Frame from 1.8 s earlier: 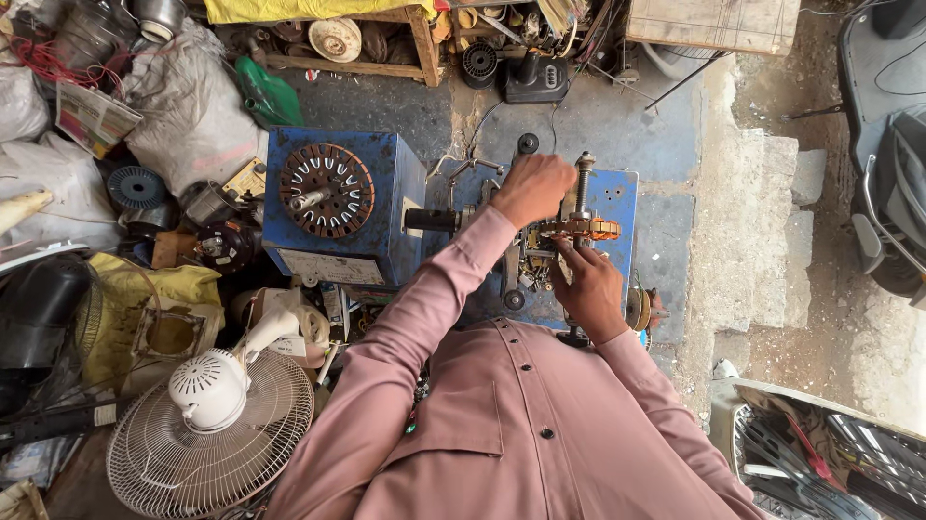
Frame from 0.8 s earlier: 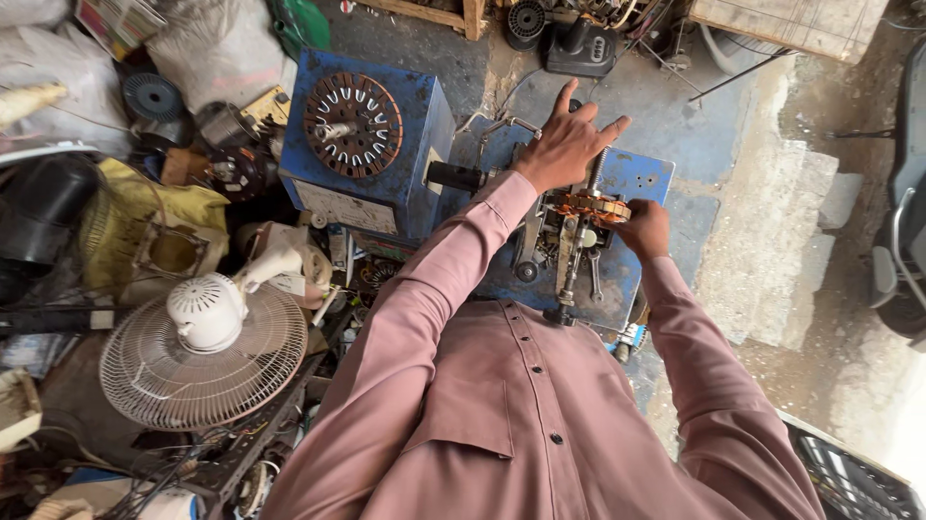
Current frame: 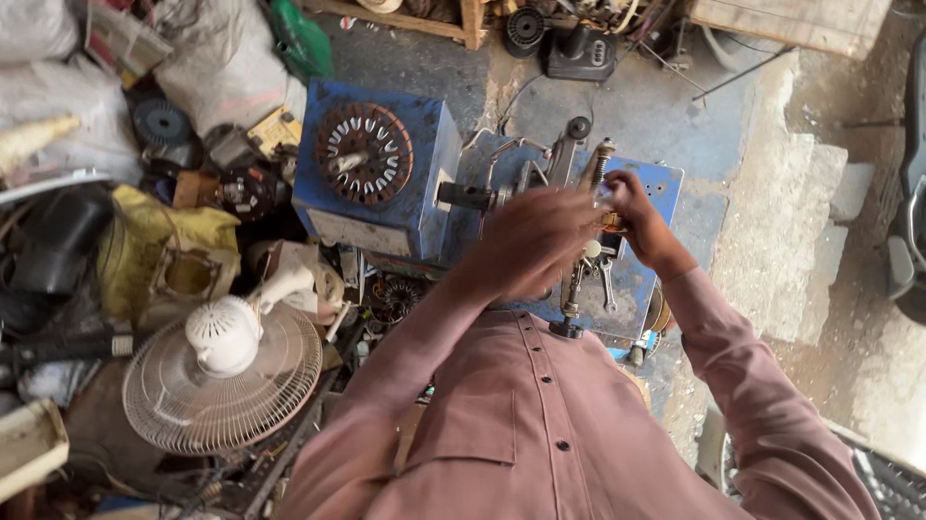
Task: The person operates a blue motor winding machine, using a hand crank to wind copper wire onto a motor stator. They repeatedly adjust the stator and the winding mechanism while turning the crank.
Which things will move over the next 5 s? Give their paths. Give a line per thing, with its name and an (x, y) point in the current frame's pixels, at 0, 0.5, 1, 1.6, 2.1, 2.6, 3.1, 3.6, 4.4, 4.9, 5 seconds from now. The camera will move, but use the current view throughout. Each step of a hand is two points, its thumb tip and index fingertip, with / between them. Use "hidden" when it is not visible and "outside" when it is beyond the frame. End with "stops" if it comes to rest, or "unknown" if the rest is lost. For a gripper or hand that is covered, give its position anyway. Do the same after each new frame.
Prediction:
copper-wound motor stator on a clamp spindle: (603, 220) (588, 221) (585, 221) (581, 219) (578, 210) (575, 213) (576, 218) stops
left hand: (549, 232)/(557, 205) (268, 170)/(287, 152) (257, 161)/(259, 150) (320, 238)/(286, 237) (460, 277)/(451, 279) (286, 237)/(289, 231) (283, 165)/(287, 157) (286, 169)/(295, 161) stops
right hand: (614, 195)/(602, 182) (599, 177)/(589, 179) (582, 182)/(591, 176) (579, 183)/(588, 176) (577, 174)/(581, 170) (575, 179)/(584, 166) stops

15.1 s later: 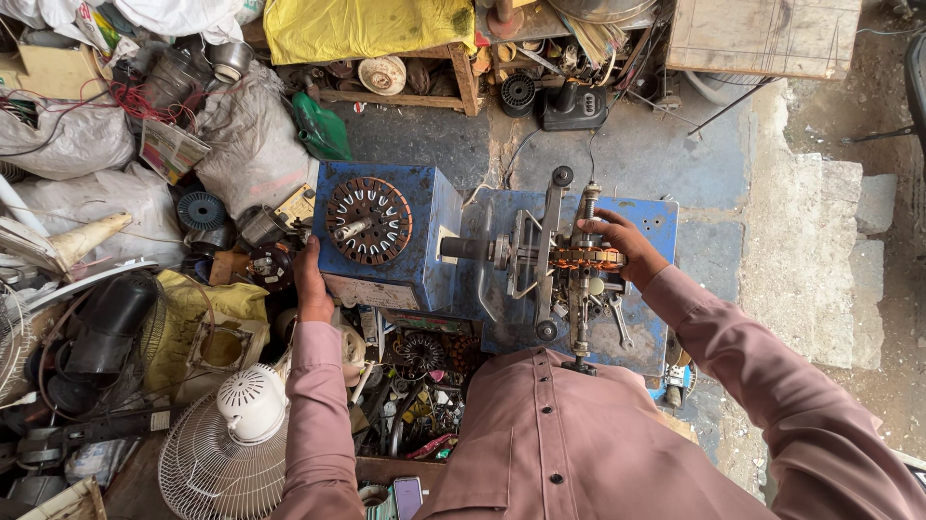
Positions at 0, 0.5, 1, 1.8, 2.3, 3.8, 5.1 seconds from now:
copper-wound motor stator on a clamp spindle: (587, 259) (591, 258) (591, 260) (591, 272) (593, 267) (622, 266) (620, 272)
left hand: (311, 239)/(325, 238) (314, 239)/(324, 236) (312, 239)/(325, 236) (309, 252)/(322, 250) (317, 250)/(326, 252) (490, 269)/(494, 255) (620, 233)/(611, 233)
right hand: (582, 225)/(587, 211) (585, 225)/(589, 212) (586, 225)/(591, 213) (587, 235)/(594, 220) (590, 231)/(597, 217) (594, 274)/(636, 239) (627, 306)/(635, 295)

